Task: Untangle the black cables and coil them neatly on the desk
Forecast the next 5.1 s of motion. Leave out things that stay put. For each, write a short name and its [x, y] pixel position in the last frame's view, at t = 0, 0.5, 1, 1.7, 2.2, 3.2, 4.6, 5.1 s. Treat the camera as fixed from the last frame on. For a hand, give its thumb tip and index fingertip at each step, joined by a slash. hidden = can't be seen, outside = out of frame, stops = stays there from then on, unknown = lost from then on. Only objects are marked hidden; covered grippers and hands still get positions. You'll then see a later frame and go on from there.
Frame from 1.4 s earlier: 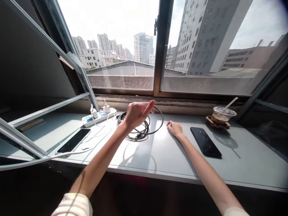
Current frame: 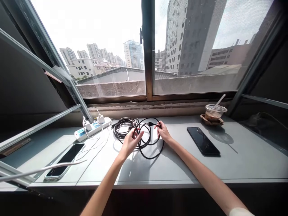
black cable: [150, 138] [162, 135] [170, 149] [156, 160] [159, 158] [161, 157] [145, 139] [145, 144]
left hand: [142, 131]/[139, 130] [159, 124]/[161, 125] [180, 159]/[179, 149] [144, 150]/[145, 149] [141, 145]/[140, 142] [135, 134]/[136, 130] [129, 131]/[128, 130] [131, 133]/[134, 134]
right hand: [157, 126]/[159, 126] [157, 122]/[154, 123] [161, 119]/[156, 125] [147, 137]/[146, 137] [153, 135]/[153, 144] [150, 135]/[153, 140] [179, 114]/[180, 114] [161, 123]/[160, 122]

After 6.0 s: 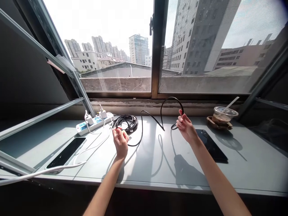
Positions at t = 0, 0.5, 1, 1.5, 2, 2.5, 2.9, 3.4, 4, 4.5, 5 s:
black cable: [152, 120] [147, 124] [157, 132] [154, 137] [156, 134] [158, 125] [160, 117] [158, 121] [158, 129] [158, 124] [160, 132]
left hand: [119, 128]/[122, 131] [135, 136]/[134, 134] [153, 145]/[156, 143] [145, 126]/[139, 109] [145, 120]/[140, 130] [154, 125]/[157, 132] [152, 120]/[154, 125] [148, 119]/[150, 125] [150, 125]/[150, 125] [150, 122]/[148, 126] [148, 118]/[152, 125]
right hand: [182, 116]/[179, 113] [161, 128]/[155, 126] [152, 137]/[148, 132] [153, 146]/[143, 147] [156, 123]/[154, 123] [163, 122]/[161, 120] [168, 116]/[166, 116] [163, 118]/[170, 107] [161, 122]/[162, 112] [166, 117]/[167, 110] [163, 119]/[160, 115]

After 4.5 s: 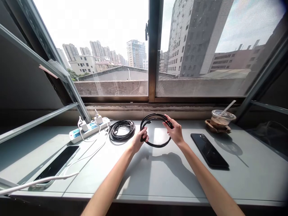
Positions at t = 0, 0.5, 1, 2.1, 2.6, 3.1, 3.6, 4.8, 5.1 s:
black cable: [156, 130] [158, 138] [156, 139] [154, 142] [158, 140] [153, 144] [154, 140] [152, 130] [151, 129]
left hand: [148, 128]/[146, 133] [146, 124]/[150, 131] [150, 127]/[149, 138] [147, 124]/[144, 136] [151, 136]/[149, 138] unknown
right hand: [164, 123]/[165, 115] [161, 124]/[158, 121] [157, 127]/[158, 125] [154, 130]/[154, 126] [164, 123]/[167, 122] [157, 133]/[156, 128] [160, 129]/[162, 134] [160, 127]/[160, 123] [161, 124]/[160, 121]

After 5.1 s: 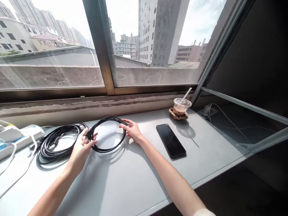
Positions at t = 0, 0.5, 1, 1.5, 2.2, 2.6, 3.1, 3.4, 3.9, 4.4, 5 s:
black cable: [62, 143] [62, 143] [62, 143] [62, 143] [62, 143] [62, 143] [62, 143] [62, 143] [62, 143] [62, 143] [60, 137]
left hand: [98, 139]/[88, 128] [100, 140]/[93, 130] [116, 152]/[119, 144] [115, 153]/[121, 143] [119, 162]/[124, 157] [119, 163]/[123, 157] [118, 160]/[122, 156] [113, 150]/[116, 149] [111, 149]/[114, 146] [88, 139]/[80, 137] [65, 136]/[67, 137]
right hand: [120, 125]/[121, 120] [121, 126]/[122, 121] [126, 125]/[127, 122] [133, 124]/[133, 126] [133, 126]/[133, 129] stops

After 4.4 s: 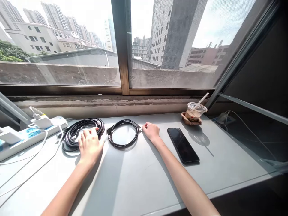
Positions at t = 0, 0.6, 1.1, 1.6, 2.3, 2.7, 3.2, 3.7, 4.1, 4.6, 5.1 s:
black cable: [83, 134] [80, 129] [66, 118] [89, 133] [59, 129] [98, 141] [132, 152] [136, 151] [132, 148] [103, 138] [129, 148]
left hand: [105, 133]/[97, 131] [86, 128]/[87, 129] [68, 131]/[71, 128] [109, 137]/[106, 138] [60, 130]/[69, 140] unknown
right hand: [145, 126]/[145, 129] [144, 127]/[144, 130] [144, 127]/[144, 130] [144, 126]/[144, 130] [143, 124]/[143, 128] [134, 121]/[123, 139] [139, 120]/[134, 130] [143, 124]/[138, 123] [144, 124]/[138, 123] [134, 138]/[133, 141] [136, 134]/[134, 133]

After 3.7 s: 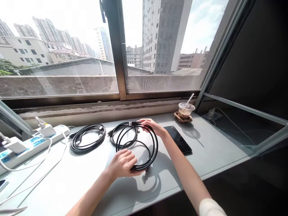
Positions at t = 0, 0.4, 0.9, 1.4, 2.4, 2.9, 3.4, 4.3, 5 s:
black cable: [137, 147] [133, 144] [108, 137] [131, 144] [107, 134] [97, 133] [112, 133] [128, 147] [126, 138]
left hand: [144, 167]/[132, 167] [132, 166]/[123, 161] [110, 143]/[112, 154] [123, 155]/[124, 156] [88, 138]/[104, 141] [71, 143]/[93, 146] [66, 147]/[88, 139] [117, 167]/[115, 169] [106, 134]/[110, 130]
right hand: [141, 123]/[137, 123] [142, 123]/[137, 123] [134, 137]/[134, 140] [136, 132]/[134, 132] [143, 124]/[140, 120] [139, 127]/[134, 126] [142, 122]/[138, 123] [136, 129]/[142, 131] [141, 126]/[136, 128]

